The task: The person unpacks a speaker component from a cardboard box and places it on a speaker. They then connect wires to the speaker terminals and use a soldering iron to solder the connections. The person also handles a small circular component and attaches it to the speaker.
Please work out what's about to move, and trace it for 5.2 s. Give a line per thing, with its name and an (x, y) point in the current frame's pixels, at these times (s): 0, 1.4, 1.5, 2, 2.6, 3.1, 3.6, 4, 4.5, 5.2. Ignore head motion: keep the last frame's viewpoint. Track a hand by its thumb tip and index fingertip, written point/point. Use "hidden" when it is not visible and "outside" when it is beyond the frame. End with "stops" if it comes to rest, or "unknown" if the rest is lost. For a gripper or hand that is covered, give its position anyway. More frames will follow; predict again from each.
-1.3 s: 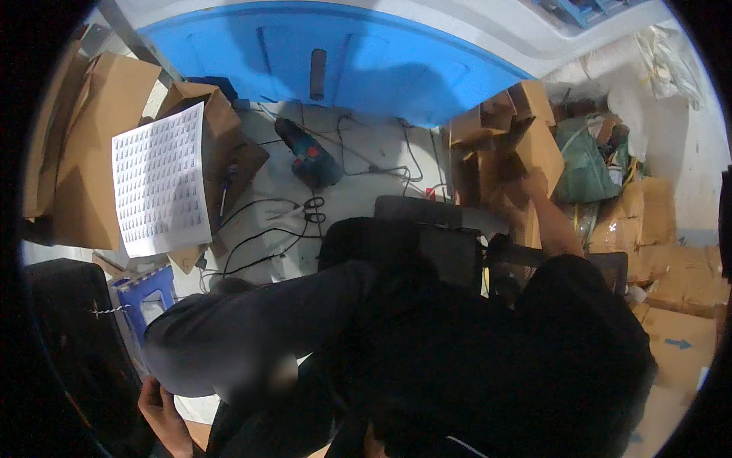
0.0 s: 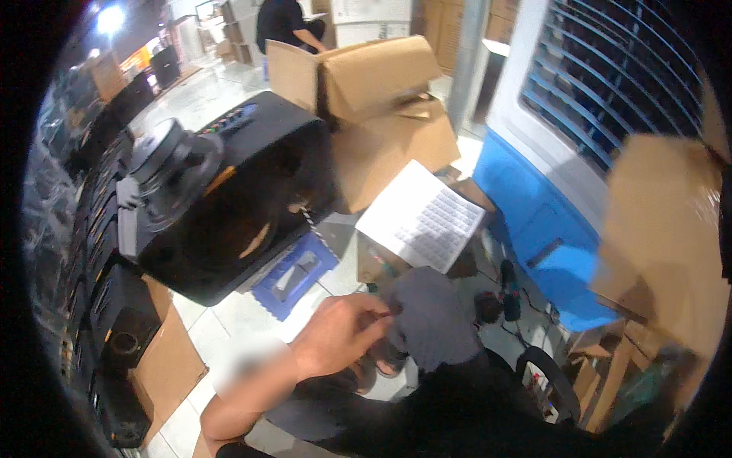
small brown cardboard box: hidden outside outside (379, 5) (379, 27) (374, 26) (362, 28) stops
left hand: (383, 323)/(382, 314) (364, 309)/(364, 312) (365, 308)/(364, 309) (360, 313)/(362, 312) (363, 307)/(361, 315) (362, 315)/(363, 317) (364, 313)/(362, 313) (364, 315)/(362, 314) (383, 178)/(381, 168) (368, 130)/(364, 125)

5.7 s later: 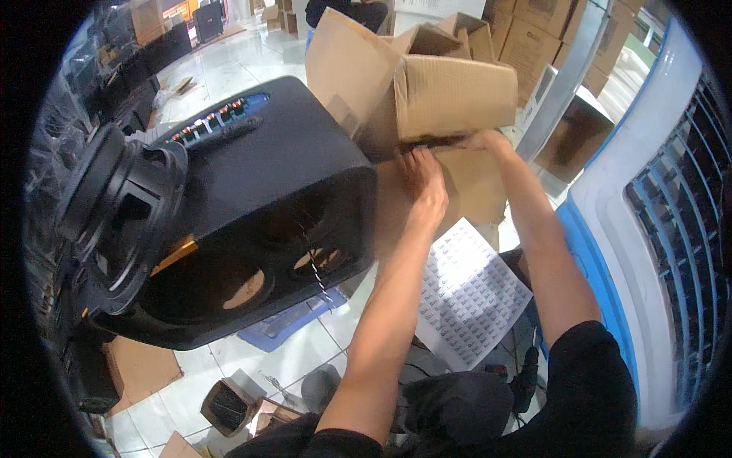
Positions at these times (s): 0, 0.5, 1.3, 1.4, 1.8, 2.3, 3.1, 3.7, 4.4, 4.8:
small brown cardboard box: hidden hidden (625, 431) (627, 428) (621, 444) (611, 438) hidden hidden outside outside
large open cardboard carton: (437, 94) (437, 94) (437, 94) (437, 94) (437, 94) (437, 94) (437, 94) (440, 89) (422, 94) (429, 107)
left hand: (427, 161)/(421, 150) (423, 186)/(421, 161) (369, 179)/(377, 143) (367, 181)/(376, 145) (366, 179)/(374, 145) (360, 176)/(372, 145) (463, 194)/(467, 168) (457, 128)/(458, 98) (347, 95)/(342, 89) (342, 81)/(345, 80)
right hand: (454, 148)/(454, 135) (509, 289)/(514, 278) (613, 432)/(631, 438) (624, 432)/(633, 442) (598, 428)/(599, 435) (578, 435)/(582, 438) unknown

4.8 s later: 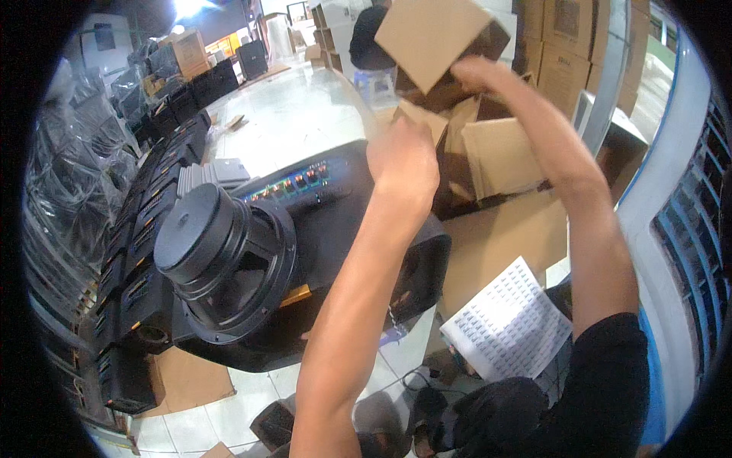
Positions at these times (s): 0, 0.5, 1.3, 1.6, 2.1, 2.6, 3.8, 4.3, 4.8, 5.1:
small brown cardboard box: (440, 44) (412, 69) (402, 54) (406, 45) (395, 87) (385, 94) stops
small brown cardboard box: hidden hidden hidden hidden hidden hidden outside outside (629, 415) (642, 302)
left hand: (411, 150)/(413, 147) (412, 156)/(412, 154) (425, 134)/(420, 117) (412, 138)/(406, 138) (391, 148)/(388, 144) (397, 146)/(382, 126) (409, 393)/(411, 382) (433, 396)/(438, 389) (438, 399)/(451, 387) (453, 399)/(464, 387)
right hand: (467, 85)/(465, 80) (454, 125)/(448, 121) (445, 88)/(454, 49) (451, 56)/(444, 31) (433, 115)/(425, 93) (499, 175)/(499, 137) (597, 450)/(602, 445) outside unknown

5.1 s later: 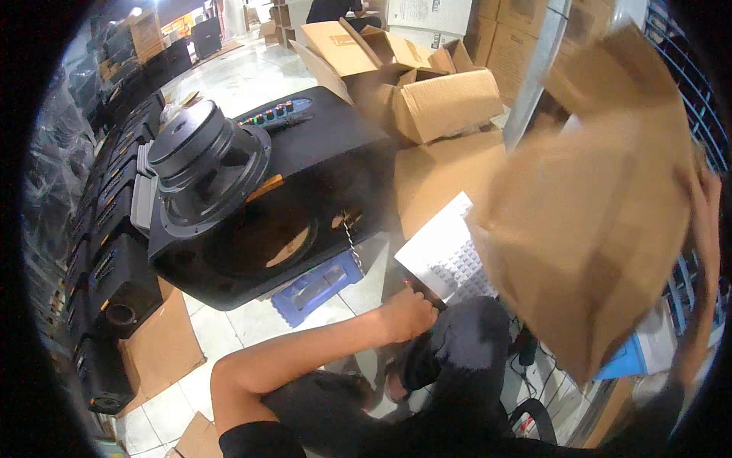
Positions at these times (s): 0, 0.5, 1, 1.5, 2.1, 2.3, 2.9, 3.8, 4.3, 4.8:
small brown cardboard box: (583, 218) (468, 55) (446, 56) (455, 46) hidden hidden hidden hidden (453, 67) (453, 67)
left hand: (417, 324)/(425, 312) (407, 328)/(416, 316) (399, 338)/(403, 328) (403, 338)/(407, 326) (384, 340)/(400, 312) (388, 334)/(392, 311) (315, 331)/(310, 323) (277, 412)/(296, 411) (284, 357)/(293, 368) (299, 207)/(304, 204)
right hand: (688, 174)/(686, 159) outside (387, 50)/(400, 48) (419, 49)/(424, 39) (446, 183)/(443, 169) (482, 270)/(479, 263) (476, 320)/(467, 318) (433, 281)/(423, 283) (357, 230)/(359, 230) (346, 217)/(346, 215)

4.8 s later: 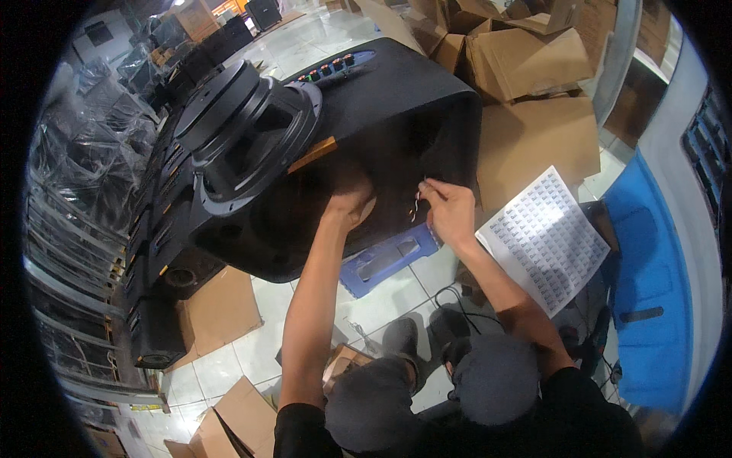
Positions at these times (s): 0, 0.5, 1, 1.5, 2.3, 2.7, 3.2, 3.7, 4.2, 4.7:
black and white twisted wire: (416, 203) (431, 187) (413, 157) (431, 192) (421, 178) (423, 191) stops
black and yellow twisted wire: hidden hidden hidden hidden hidden hidden hidden (427, 184) (451, 185) (428, 215)
black and red twisted wire: hidden hidden hidden hidden hidden hidden hidden (300, 183) (300, 190) (337, 193)
left hand: (368, 173)/(375, 169) (373, 157)/(379, 152) (375, 144)/(382, 147) (412, 207)/(418, 210) (407, 202)/(419, 212) (352, 188)/(359, 184) (367, 177)/(373, 175) (365, 205)/(360, 199) (337, 206)/(332, 197) (346, 207)/(352, 212)
right hand: (422, 185)/(423, 183) (436, 193)/(436, 181) (425, 170)/(428, 181) (449, 240)/(449, 256) (610, 210)/(610, 214) (502, 241)/(497, 238) (422, 194)/(419, 196) (422, 186)/(419, 199) (462, 203)/(452, 211) (438, 284)/(438, 283)

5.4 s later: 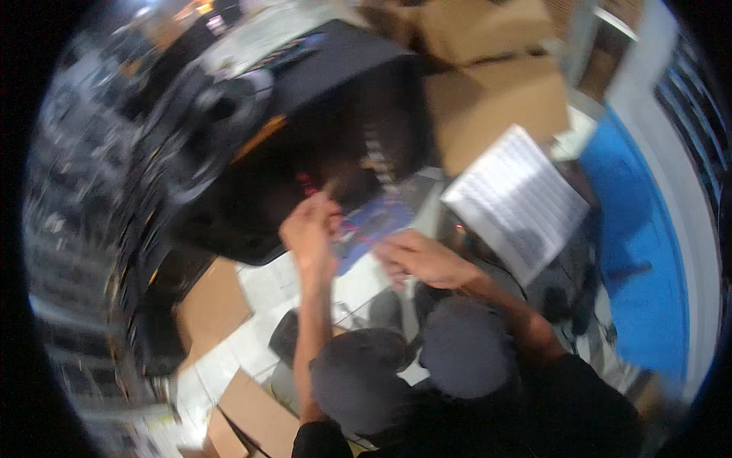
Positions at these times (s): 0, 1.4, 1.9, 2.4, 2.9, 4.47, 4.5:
black and red twisted wire: (307, 185) (309, 201) stops
left hand: (326, 200)/(329, 198) (293, 229)/(292, 221) (145, 173)/(153, 165) (170, 112)/(167, 77) (201, 114)/(191, 53) (153, 170)/(169, 181) (160, 178)/(177, 184)
right hand: (376, 246)/(385, 268) (512, 171)/(513, 161) (310, 133)/(317, 116) (262, 72)/(292, 62) (288, 79)/(309, 70) (294, 82)/(317, 87) (295, 83)/(318, 87)

